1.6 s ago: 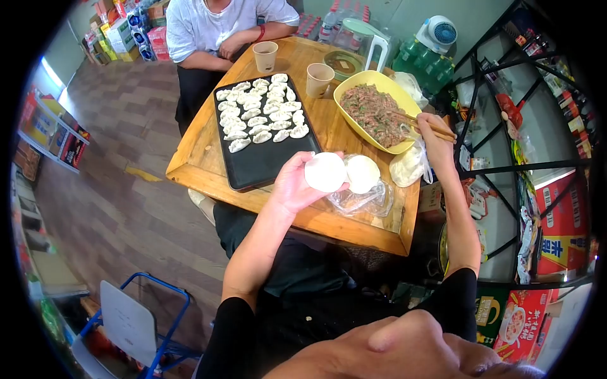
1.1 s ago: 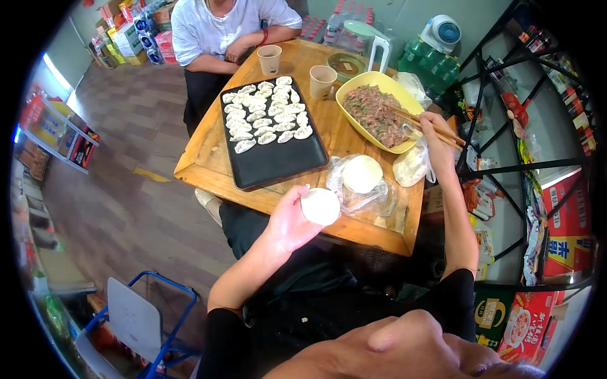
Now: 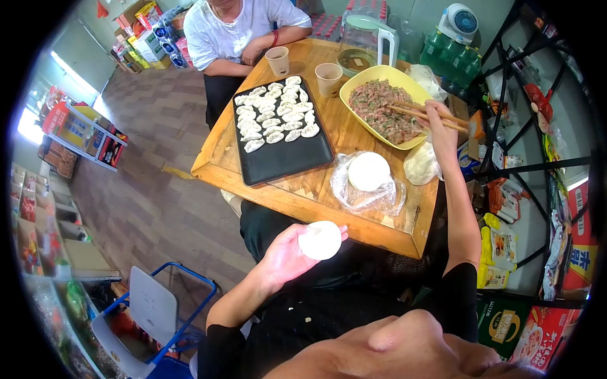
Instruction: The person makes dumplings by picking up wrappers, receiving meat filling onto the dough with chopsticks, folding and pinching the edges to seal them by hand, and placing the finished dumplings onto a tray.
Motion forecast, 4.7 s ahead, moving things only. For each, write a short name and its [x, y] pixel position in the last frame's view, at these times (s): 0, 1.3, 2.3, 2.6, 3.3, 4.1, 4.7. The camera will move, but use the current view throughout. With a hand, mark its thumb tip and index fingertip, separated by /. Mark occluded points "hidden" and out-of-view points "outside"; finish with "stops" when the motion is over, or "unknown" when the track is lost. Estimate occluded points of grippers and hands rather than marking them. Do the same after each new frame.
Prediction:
round white dumpling wrapper: [320, 241] [330, 226] [335, 203] [332, 201] [338, 204] [336, 194] [341, 193]
pair of wooden chopsticks: [429, 117] [450, 113] [449, 115] [450, 115] [450, 116] [397, 173] [407, 169]
left hand: [307, 229]/[337, 226] [317, 216]/[347, 210] [320, 190]/[345, 185] [322, 189]/[345, 186] [325, 193]/[351, 189] [304, 168]/[350, 173] [315, 169]/[356, 175]
right hand: [429, 106]/[423, 103] [460, 107]/[453, 104] [462, 114]/[456, 110] [460, 111]/[454, 107] [458, 112]/[452, 108] [417, 155]/[409, 157] [429, 147]/[420, 149]

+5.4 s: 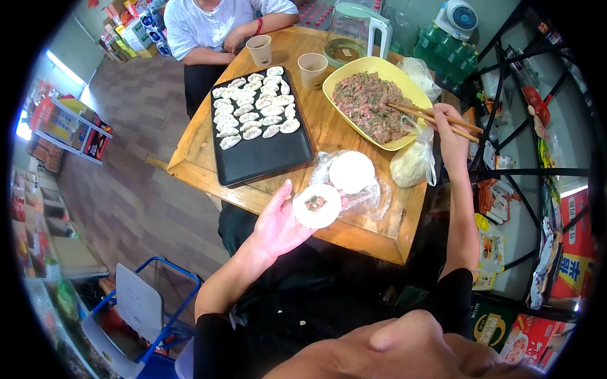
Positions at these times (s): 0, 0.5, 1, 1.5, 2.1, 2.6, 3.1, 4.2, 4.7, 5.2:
round white dumpling wrapper: [317, 206] [317, 204] [317, 202] [318, 189] [318, 174] [310, 181] [309, 191] [305, 195] [305, 199] [310, 208]
pair of wooden chopsticks: [435, 120] [433, 121] [444, 114] [443, 117] [426, 130] [389, 180] [375, 183] [376, 184] [437, 147] [431, 113]
right hand: [438, 111]/[432, 108] [438, 111]/[433, 108] [457, 112]/[451, 107] [454, 111]/[448, 105] [454, 128]/[445, 118] [412, 178]/[404, 170] [401, 171]/[390, 166] [401, 178]/[394, 174] [448, 139]/[441, 131] [427, 107]/[423, 105]

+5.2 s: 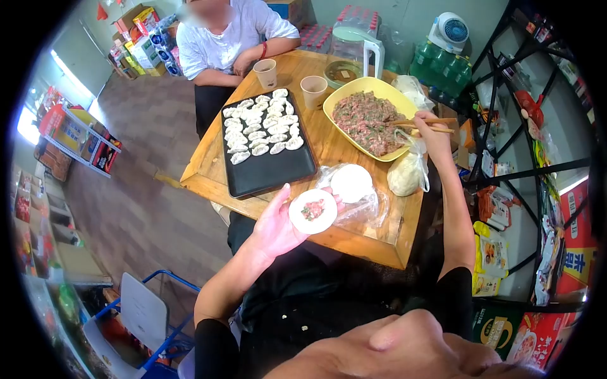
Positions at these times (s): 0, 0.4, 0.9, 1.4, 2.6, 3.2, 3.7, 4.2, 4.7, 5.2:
round white dumpling wrapper: [313, 211] [320, 221] [297, 233] [314, 247] [327, 243] [302, 206] [323, 177] [311, 181] [315, 196] [326, 171]
left hand: [287, 183]/[331, 192] [297, 191]/[338, 201] [270, 208]/[315, 209] [305, 244]/[323, 230] [248, 280]/[245, 249] [281, 215]/[284, 215] [306, 170]/[304, 170] [301, 108]/[298, 99] [322, 98]/[309, 91] [306, 94]/[308, 92]
right hand: [416, 119]/[414, 118] [415, 154]/[419, 142] [402, 188]/[400, 174] [333, 220]/[301, 220] [353, 221]/[320, 214] [331, 175]/[297, 176] [345, 153]/[317, 156] [336, 165]/[310, 167] [337, 183]/[310, 187] [351, 162]/[327, 160]

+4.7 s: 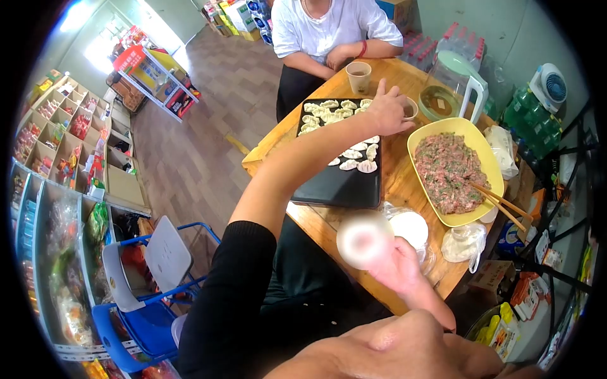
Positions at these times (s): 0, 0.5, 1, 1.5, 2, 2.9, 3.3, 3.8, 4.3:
round white dumpling wrapper: [364, 240] [385, 218] [378, 222] [378, 221] [381, 218] [368, 227] [381, 222] [389, 215] [390, 218]
left hand: [410, 128]/[399, 115] [393, 126]/[396, 122] [362, 217]/[370, 204] [353, 220]/[367, 203] [354, 253]/[372, 233] [406, 129]/[412, 117] [416, 119]/[402, 112] [415, 122]/[407, 111] [393, 234]/[398, 217]
right hand: [390, 236]/[363, 228] [413, 220]/[391, 207] [405, 222]/[381, 208] [407, 218]/[384, 205] [416, 212]/[385, 204] [399, 222]/[371, 213] [418, 221]/[387, 209] [431, 211]/[392, 201] [425, 212]/[387, 204]

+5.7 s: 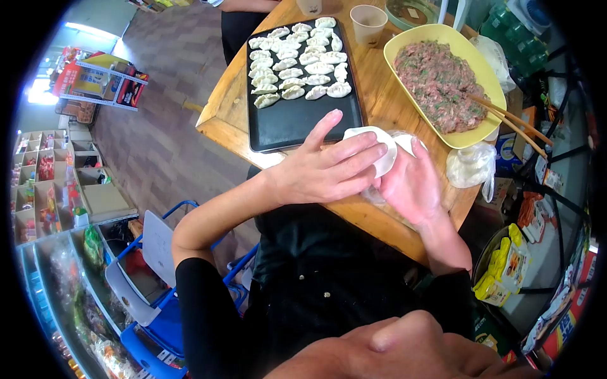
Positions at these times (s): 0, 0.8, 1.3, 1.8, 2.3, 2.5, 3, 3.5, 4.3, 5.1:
round white dumpling wrapper: [372, 152] [373, 161] [371, 167] [378, 156] [371, 168] [370, 168] [356, 167] [349, 164] [349, 165] [354, 166]
left hand: [358, 174]/[361, 174] [362, 157]/[357, 151] [360, 165]/[357, 158] [351, 176]/[349, 124] [366, 181]/[379, 149] [357, 172]/[378, 153] [359, 171]/[369, 154] [350, 165]/[354, 154] [357, 170]/[360, 161] [360, 176]/[359, 167]
right hand: [419, 137]/[375, 131] [376, 169]/[360, 151] [372, 171]/[361, 160] [394, 157]/[377, 142] [393, 167]/[375, 151] [387, 168]/[373, 152] [371, 172]/[366, 159] [365, 171]/[365, 161] [372, 171]/[376, 145] [370, 172]/[375, 145]

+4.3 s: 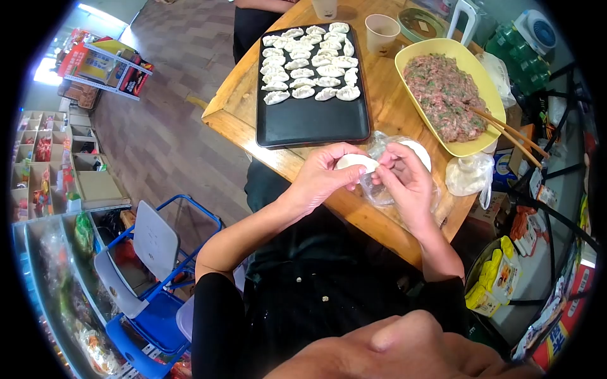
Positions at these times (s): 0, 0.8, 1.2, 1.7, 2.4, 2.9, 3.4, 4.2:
left hand: [365, 169]/[368, 161] [367, 175]/[367, 166] [362, 167]/[360, 162] [359, 175]/[363, 165] [359, 173]/[362, 165] [359, 169]/[358, 161] [359, 176]/[361, 168] [355, 177]/[358, 170]
right hand: [378, 171]/[384, 147] [376, 172]/[384, 146] [372, 177]/[384, 146] [371, 175]/[386, 143] [367, 175]/[385, 146] stops

